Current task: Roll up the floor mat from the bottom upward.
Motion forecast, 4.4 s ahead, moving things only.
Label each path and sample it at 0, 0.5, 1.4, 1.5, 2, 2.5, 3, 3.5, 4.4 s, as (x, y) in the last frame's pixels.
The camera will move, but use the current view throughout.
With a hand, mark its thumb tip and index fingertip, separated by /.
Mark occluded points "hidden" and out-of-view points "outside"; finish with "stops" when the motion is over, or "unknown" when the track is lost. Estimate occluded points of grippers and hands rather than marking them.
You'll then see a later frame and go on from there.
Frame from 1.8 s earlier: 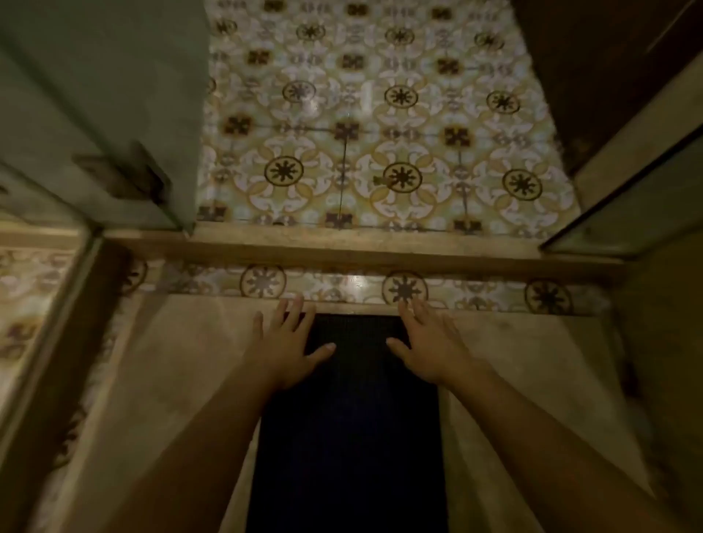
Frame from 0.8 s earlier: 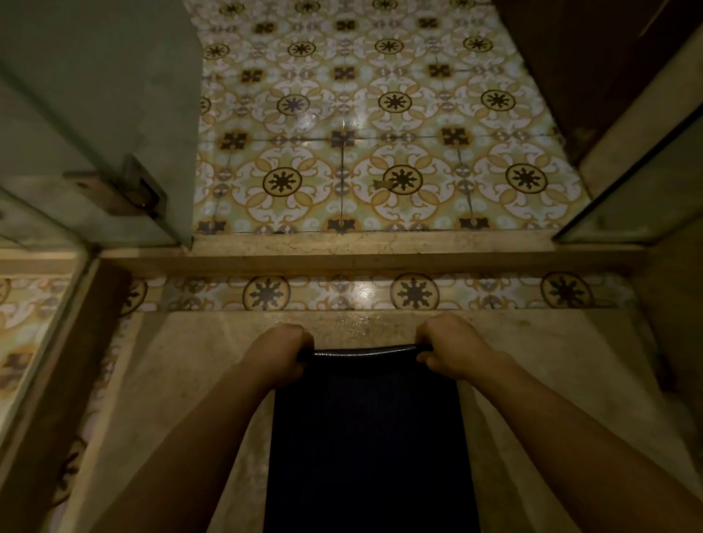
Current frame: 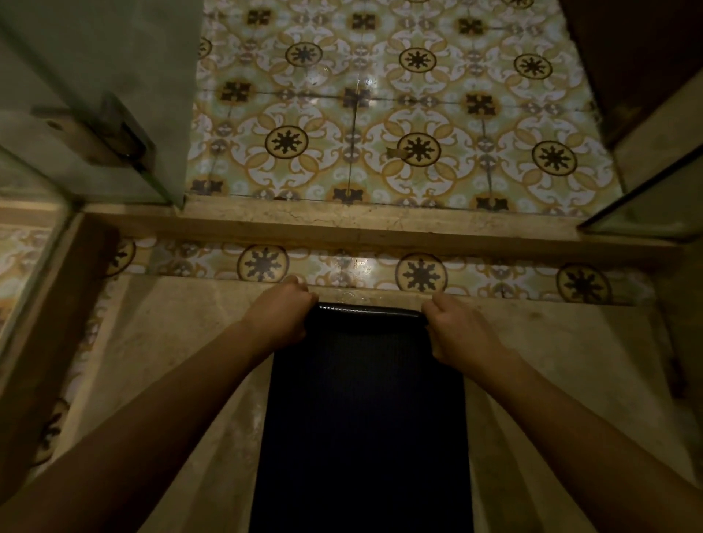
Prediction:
black floor mat: (365, 420) (365, 447) (365, 447) (366, 449) (365, 457) (365, 459) (365, 462) (366, 471) (364, 480)
left hand: (307, 315)/(313, 308) (305, 333)/(312, 314) (305, 332)/(311, 322) (305, 338)/(314, 326) (299, 357)/(309, 338) (293, 364)/(308, 344) (311, 356)/(318, 339) (314, 358)/(324, 336) (313, 366)/(330, 340)
right hand: (437, 336)/(431, 322) (444, 354)/(435, 339) (437, 348)/(427, 328) (432, 351)/(421, 331) (431, 368)/(421, 350) (447, 360)/(430, 341) (444, 365)/(432, 346) (430, 369)/(426, 340) (438, 392)/(424, 354)

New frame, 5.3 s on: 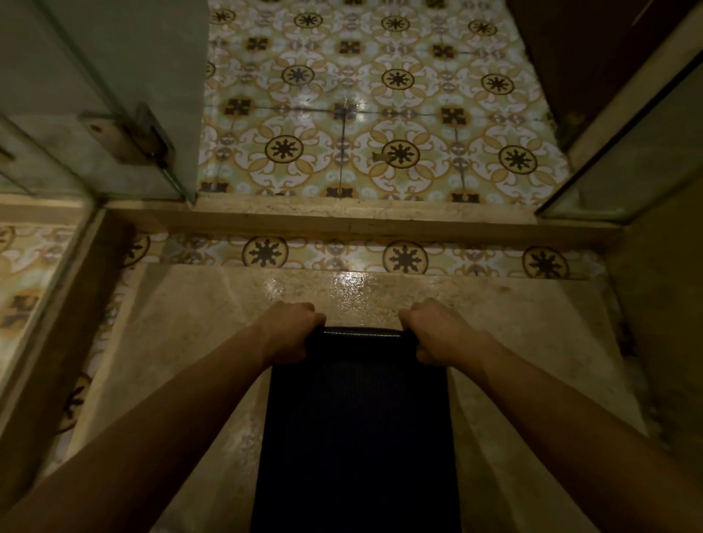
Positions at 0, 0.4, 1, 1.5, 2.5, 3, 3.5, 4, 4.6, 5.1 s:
black floor mat: (358, 429) (366, 392) (366, 393) (365, 397) (366, 407) (365, 412) (367, 417) (366, 422) (366, 431) (366, 435)
left hand: (307, 344)/(317, 329) (312, 309)/(319, 296) (315, 312)/(319, 303) (322, 328)/(323, 312) (312, 341)/(320, 327) (305, 356)/(320, 337) (296, 367)/(314, 345) (293, 381)/(309, 360) (297, 406)/(315, 371) (298, 420)/(315, 381)
right hand: (419, 349)/(411, 328) (423, 311)/(415, 297) (419, 315)/(410, 296) (418, 325)/(412, 311) (430, 346)/(421, 329) (435, 357)/(425, 342) (439, 360)/(422, 346) (441, 373)/(425, 357) (441, 400)/(423, 369) (446, 415)/(431, 386)

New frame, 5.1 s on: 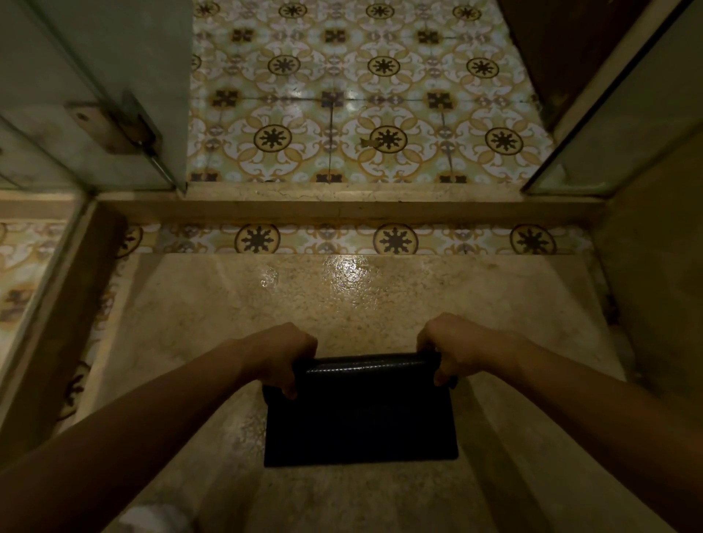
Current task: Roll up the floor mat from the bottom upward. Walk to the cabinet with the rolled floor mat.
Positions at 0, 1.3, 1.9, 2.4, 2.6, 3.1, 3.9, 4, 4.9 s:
black floor mat: (360, 407) (359, 300) (360, 303) (360, 306) (360, 307) (360, 313) (374, 363) (388, 374) hidden
left hand: (293, 394)/(309, 358) (300, 281)/(310, 266) (306, 291)/(313, 274) (299, 304)/(306, 283) (299, 301)/(305, 284) (295, 315)/(305, 293) (305, 382)/(308, 344) (291, 394)/(297, 350) unknown
right hand: (437, 384)/(422, 359) (432, 286)/(424, 267) (439, 292)/(427, 280) (433, 306)/(421, 281) (436, 301)/(421, 287) (435, 314)/(422, 289) (466, 399)/(458, 352) (515, 420)/(499, 362) unknown

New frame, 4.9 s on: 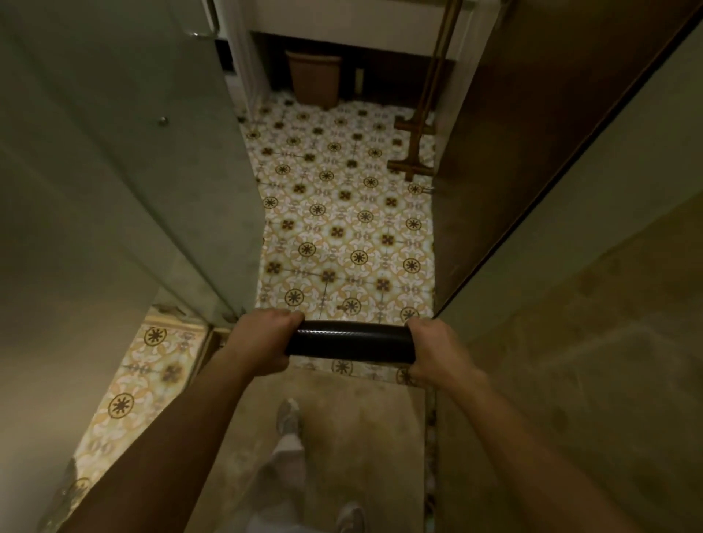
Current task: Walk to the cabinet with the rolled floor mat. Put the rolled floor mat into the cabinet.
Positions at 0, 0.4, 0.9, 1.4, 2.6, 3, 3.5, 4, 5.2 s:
black floor mat: (351, 342) (329, 235) (333, 155) (348, 105) (272, 9) outside outside outside outside
left hand: (287, 353)/(297, 331) (275, 242)/(286, 223) (288, 161)/(296, 144) (312, 110)/(313, 101) (247, 21)/(247, 12) (215, 4)/outside outside outside outside
right hand: (410, 368)/(409, 342) (381, 260)/(379, 234) (376, 176)/(376, 156) (385, 117)/(381, 102) (302, 11)/outside outside outside outside outside

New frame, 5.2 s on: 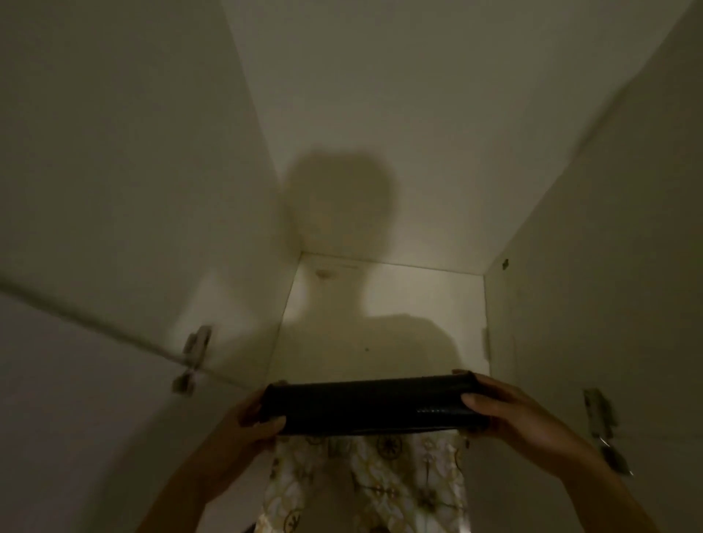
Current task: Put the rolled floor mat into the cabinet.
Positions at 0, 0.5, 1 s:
black floor mat: (371, 404) (351, 289) (349, 267)
left hand: (285, 429)/(287, 394) (300, 283)/(304, 288) (316, 258)/(315, 259)
right hand: (462, 398)/(451, 379) (400, 291)/(405, 287) (387, 272)/(389, 274)

